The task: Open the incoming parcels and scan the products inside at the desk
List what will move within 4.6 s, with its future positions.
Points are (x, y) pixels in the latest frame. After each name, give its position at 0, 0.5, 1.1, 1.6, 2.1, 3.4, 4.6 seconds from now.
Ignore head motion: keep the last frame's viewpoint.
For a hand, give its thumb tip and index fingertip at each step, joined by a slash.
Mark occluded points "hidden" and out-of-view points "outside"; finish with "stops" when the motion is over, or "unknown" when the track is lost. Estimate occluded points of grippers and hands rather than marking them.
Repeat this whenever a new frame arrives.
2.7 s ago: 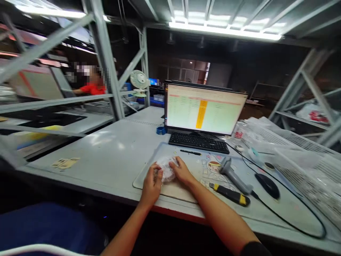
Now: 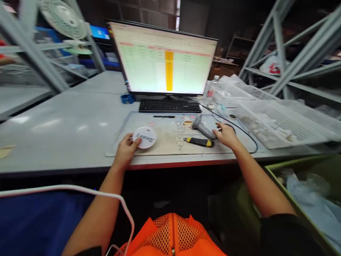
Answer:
grey barcode scanner: (204, 129) (198, 120) (170, 126) (185, 120) hidden (207, 121) (207, 121)
round white jar with lettered lid: (144, 137) (152, 144) (155, 145) (153, 143) (154, 144) (151, 117) (156, 114)
left hand: (144, 138)/(139, 136) (159, 158)/(156, 146) (156, 154)/(161, 145) (157, 153)/(158, 142) (154, 153)/(153, 138) (145, 113)/(152, 101) (142, 107)/(149, 107)
right hand: (214, 130)/(216, 124) (199, 127)/(202, 127) (176, 135)/(180, 133) (185, 125)/(187, 123) unknown

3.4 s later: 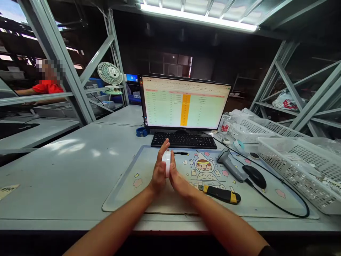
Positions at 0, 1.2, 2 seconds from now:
round white jar with lettered lid: (167, 163) (172, 156) (182, 157)
left hand: (161, 159)/(169, 143) (157, 147)/(163, 145) (169, 155)/(169, 159)
right hand: (170, 162)/(167, 148) (171, 171)/(174, 147) (187, 147)/(174, 155)

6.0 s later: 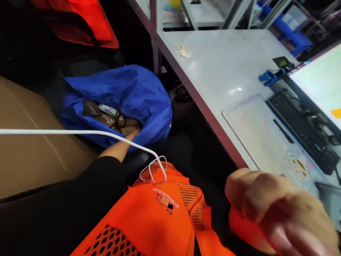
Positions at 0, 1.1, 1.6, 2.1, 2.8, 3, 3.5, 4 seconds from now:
grey barcode scanner: (330, 199) (330, 199) (330, 199) (330, 199) (323, 187) (330, 188) outside outside

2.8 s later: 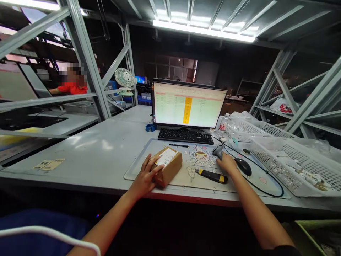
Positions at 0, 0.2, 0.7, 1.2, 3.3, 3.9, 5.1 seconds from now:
grey barcode scanner: (219, 153) (221, 151) (204, 144) (194, 145) (218, 155) stops
yellow and black utility knife: (212, 176) (212, 176) (212, 176) (212, 176) (212, 176) (212, 176) (200, 167)
small brown cardboard parcel: (166, 166) (168, 165) (169, 165) (168, 165) (154, 157) (154, 157) (165, 166)
left hand: (155, 174)/(163, 166) (152, 178)/(165, 169) (160, 180)/(168, 174) (159, 180)/(167, 173) (156, 165)/(142, 162) (155, 167)/(142, 162) (156, 180)/(154, 160)
right hand: (219, 158)/(222, 154) (219, 158)/(222, 154) (204, 155)/(207, 154) (193, 157)/(198, 156) (193, 144)/(198, 141) (196, 146)/(201, 138) (193, 156)/(192, 160)

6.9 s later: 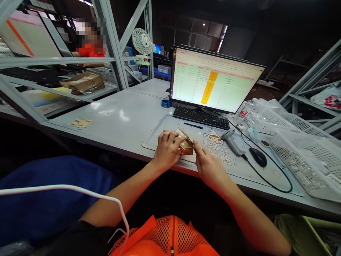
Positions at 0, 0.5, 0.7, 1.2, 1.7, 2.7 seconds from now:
yellow and black utility knife: (197, 151) (197, 154) (200, 144) (175, 139) (208, 147) (217, 155)
small brown cardboard parcel: (183, 144) (176, 139) (171, 138) (163, 140) (171, 140) (170, 141)
left hand: (179, 148)/(184, 138) (175, 144)/(173, 131) (165, 147)/(160, 131) (158, 149)/(153, 132) (162, 152)/(157, 134) (171, 127)/(170, 129)
right hand: (198, 157)/(193, 141) (200, 159)/(194, 142) (198, 147)/(185, 135) (178, 139)/(166, 135) (210, 148)/(207, 143) (174, 150)/(173, 147)

